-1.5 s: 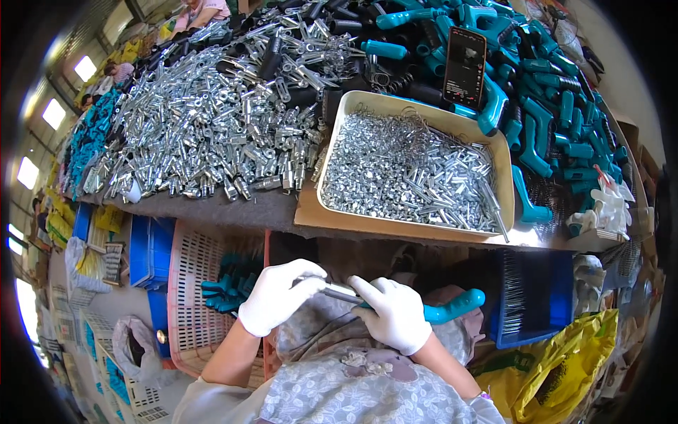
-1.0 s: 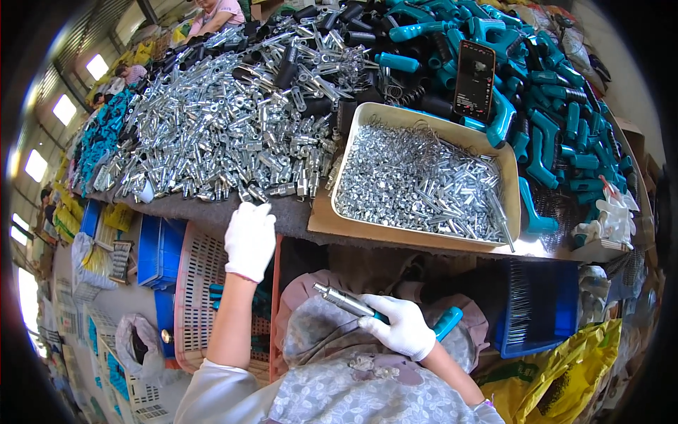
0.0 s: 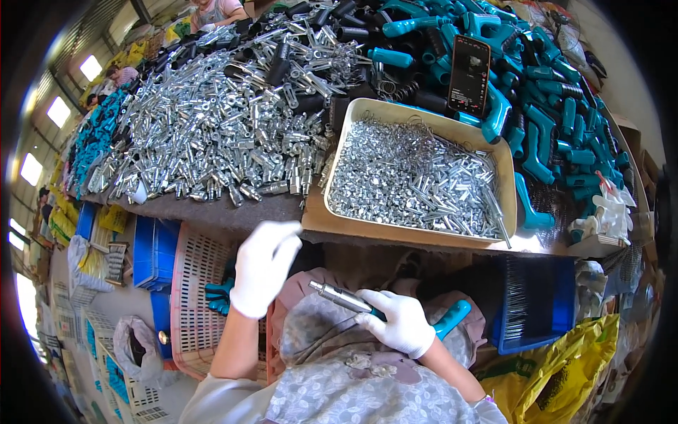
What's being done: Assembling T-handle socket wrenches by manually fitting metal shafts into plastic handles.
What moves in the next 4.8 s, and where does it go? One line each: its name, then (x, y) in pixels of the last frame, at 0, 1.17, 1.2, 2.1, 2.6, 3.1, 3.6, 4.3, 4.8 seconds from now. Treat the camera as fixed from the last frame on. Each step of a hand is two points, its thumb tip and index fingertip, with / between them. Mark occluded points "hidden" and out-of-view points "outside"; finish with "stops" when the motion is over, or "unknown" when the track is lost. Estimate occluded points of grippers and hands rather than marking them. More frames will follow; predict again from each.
assembled tool with teal handle and metal shaft: (390, 316) (409, 317) (409, 317) (358, 319) (367, 320) (373, 300) (376, 297) (366, 289) (208, 319)
left hand: (299, 244)/(300, 232) (330, 303)/(337, 290) (332, 308)/(341, 297) (375, 332)/(389, 303) (371, 316)/(371, 294) (381, 309)/(375, 298) (383, 306)/(378, 297) (368, 303)/(363, 279) (210, 331)/(200, 311)
right hand: (358, 320)/(362, 294) (372, 322)/(378, 301) (372, 322)/(378, 301) (394, 282)/(394, 276) (364, 289)/(368, 282) (374, 277)/(372, 279) (376, 271)/(376, 271) (395, 257)/(389, 256) (392, 294)/(389, 293)

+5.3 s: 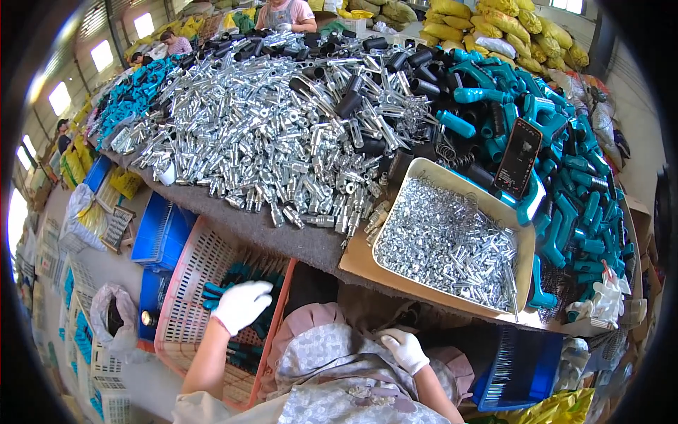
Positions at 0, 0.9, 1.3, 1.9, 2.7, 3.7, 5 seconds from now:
thick silver metal shaft: hidden hidden (317, 187) (314, 237) (324, 236) (326, 239) (315, 243)
black plastic sleeve: (350, 104) (350, 104) (350, 104) (350, 104) hidden (381, 157) (374, 154)
left hand: (270, 302)/(269, 294) (319, 103)/(320, 101) (303, 181)/(304, 171) (314, 236)/(314, 228) (327, 233)/(334, 233) (328, 237)/(333, 233) (305, 234)/(318, 231)
right hand: (383, 337)/(380, 335) (376, 339)/(367, 327) (466, 147)/(462, 146) (453, 151)/(449, 152) (386, 158)/(385, 150) (410, 158)/(409, 160) (438, 266)/(428, 253)

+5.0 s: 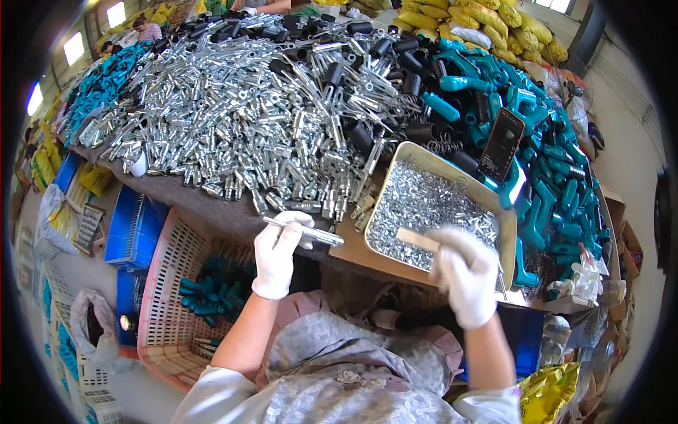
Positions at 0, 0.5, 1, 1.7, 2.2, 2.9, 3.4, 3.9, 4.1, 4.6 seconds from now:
thick silver metal shaft: (304, 230) (358, 303) (369, 320) (360, 317) (387, 308) (384, 349) (389, 346) (396, 343) (385, 335) (364, 316)
coil spring: hidden hidden hidden hidden (427, 331) (403, 353) (410, 347) (417, 341) (407, 328) (391, 295)
thin metal rod: hidden hidden hidden hidden hidden hidden hidden hidden (499, 345) (390, 338)
left hand: (294, 221)/(307, 217) (357, 298)/(361, 291) (386, 339)/(383, 290) (368, 329)/(342, 259) (357, 288)/(353, 258) (384, 363)/(392, 342) (389, 359)/(393, 342) (393, 356)/(397, 337) (384, 352)/(386, 331) (369, 336)/(367, 309)
right hand: (438, 251)/(427, 238) (396, 320)/(381, 305) (399, 325)/(375, 321) (503, 218)/(503, 219) (439, 338)/(438, 320) (402, 360)/(400, 341) (478, 357)/(476, 354) (489, 356)/(490, 355) (504, 342)/(509, 339) (394, 348)/(387, 330)

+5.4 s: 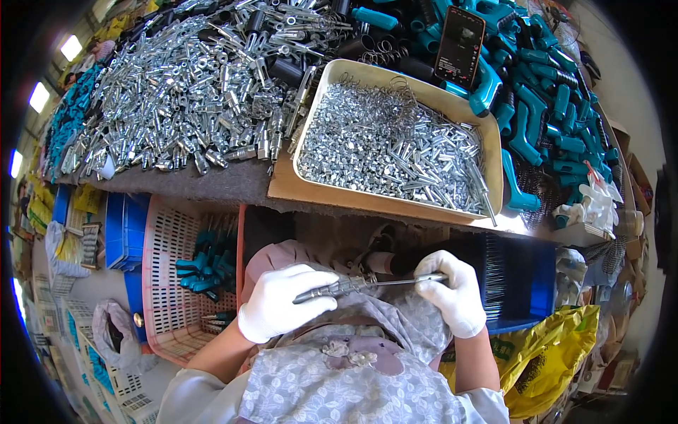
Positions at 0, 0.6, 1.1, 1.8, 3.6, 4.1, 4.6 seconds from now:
thick silver metal shaft: (326, 289) (335, 304) (337, 294) (337, 291) (341, 283) (348, 284) (343, 280)
coil spring: (363, 281) (371, 297) (370, 285) (367, 286) (371, 277) (379, 278) (375, 272)
thin metal rod: (408, 281) (380, 296) hidden hidden hidden hidden hidden
teal pistol-grip handle: (486, 87) (486, 87) (486, 87) (486, 87) (504, 74) (479, 148) (481, 145)
left hand: (332, 305)/(332, 278) (340, 317)/(342, 295) (343, 304)/(343, 281) (341, 302)/(340, 284) (343, 297)/(341, 277) (349, 295)/(349, 276) (344, 292)/(342, 272)
right hand: (419, 287)/(421, 279) (370, 306)/(378, 286) (385, 308)/(382, 282) (462, 263)/(441, 250) (507, 93)/(520, 86) (508, 151)/(507, 148) (493, 80)/(497, 78)

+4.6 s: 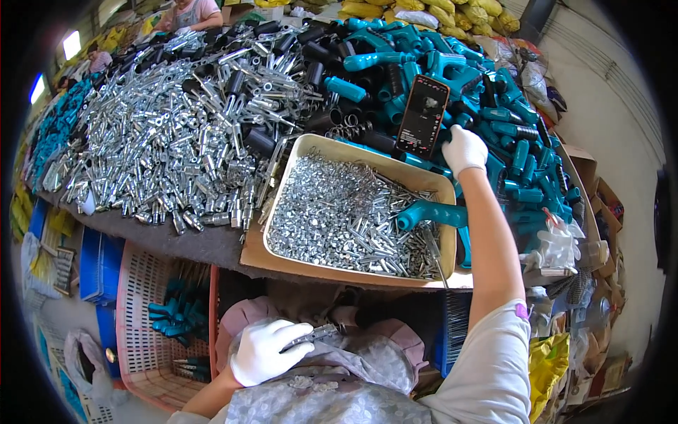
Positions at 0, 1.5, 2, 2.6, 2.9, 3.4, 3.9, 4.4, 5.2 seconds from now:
teal slotted plastic sleeve: hidden (331, 361) (324, 359) (344, 348) (332, 346) (322, 344) (328, 358) (313, 357) (323, 357)
left hand: (310, 347)/(307, 330) (315, 384)/(321, 354) (328, 378)/(334, 344) (336, 367)/(339, 337) (325, 364)/(327, 335) (324, 355)/(320, 335) (325, 373)/(328, 346) (313, 369)/(314, 346) (316, 374)/(319, 350)
right hand: (449, 141)/(453, 138) (341, 365)/(335, 345) (338, 359)/(328, 328) (353, 308)/(350, 296) (373, 252)/(378, 252) (337, 340)/(335, 337) (334, 323)/(330, 316) (333, 356)/(330, 351) (322, 369)/(326, 354)

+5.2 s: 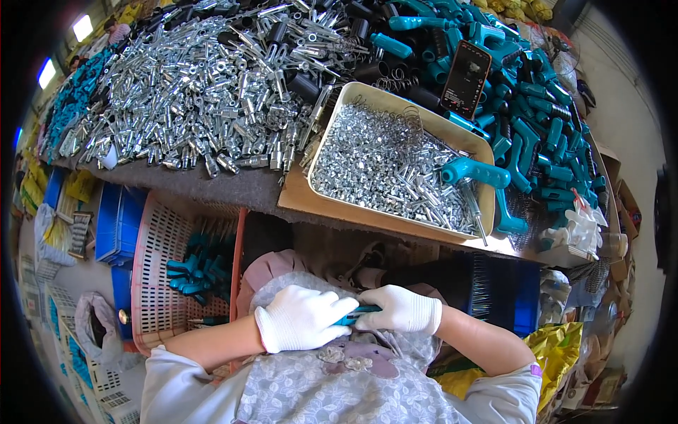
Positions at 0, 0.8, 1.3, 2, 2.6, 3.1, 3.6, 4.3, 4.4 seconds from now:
teal slotted plastic sleeve: (355, 314) (338, 274) (345, 277) (357, 290) (339, 292) (356, 277) (344, 275) (334, 244) (336, 245)
left hand: (347, 331)/(353, 305) (330, 297)/(332, 260) (335, 299)/(338, 263) (332, 298)/(350, 252) (335, 304)/(341, 250) (332, 298)/(341, 269) (332, 300)/(332, 267) (323, 267)/(330, 244) (324, 269)/(330, 246)
right hand: (353, 327)/(355, 312) (385, 172)/(389, 172) (375, 182)/(381, 178) (349, 273)/(352, 262) (352, 303)/(347, 275) (369, 187)/(374, 184) (365, 183)/(373, 179) (335, 261)/(336, 253) (334, 264)/(335, 257)

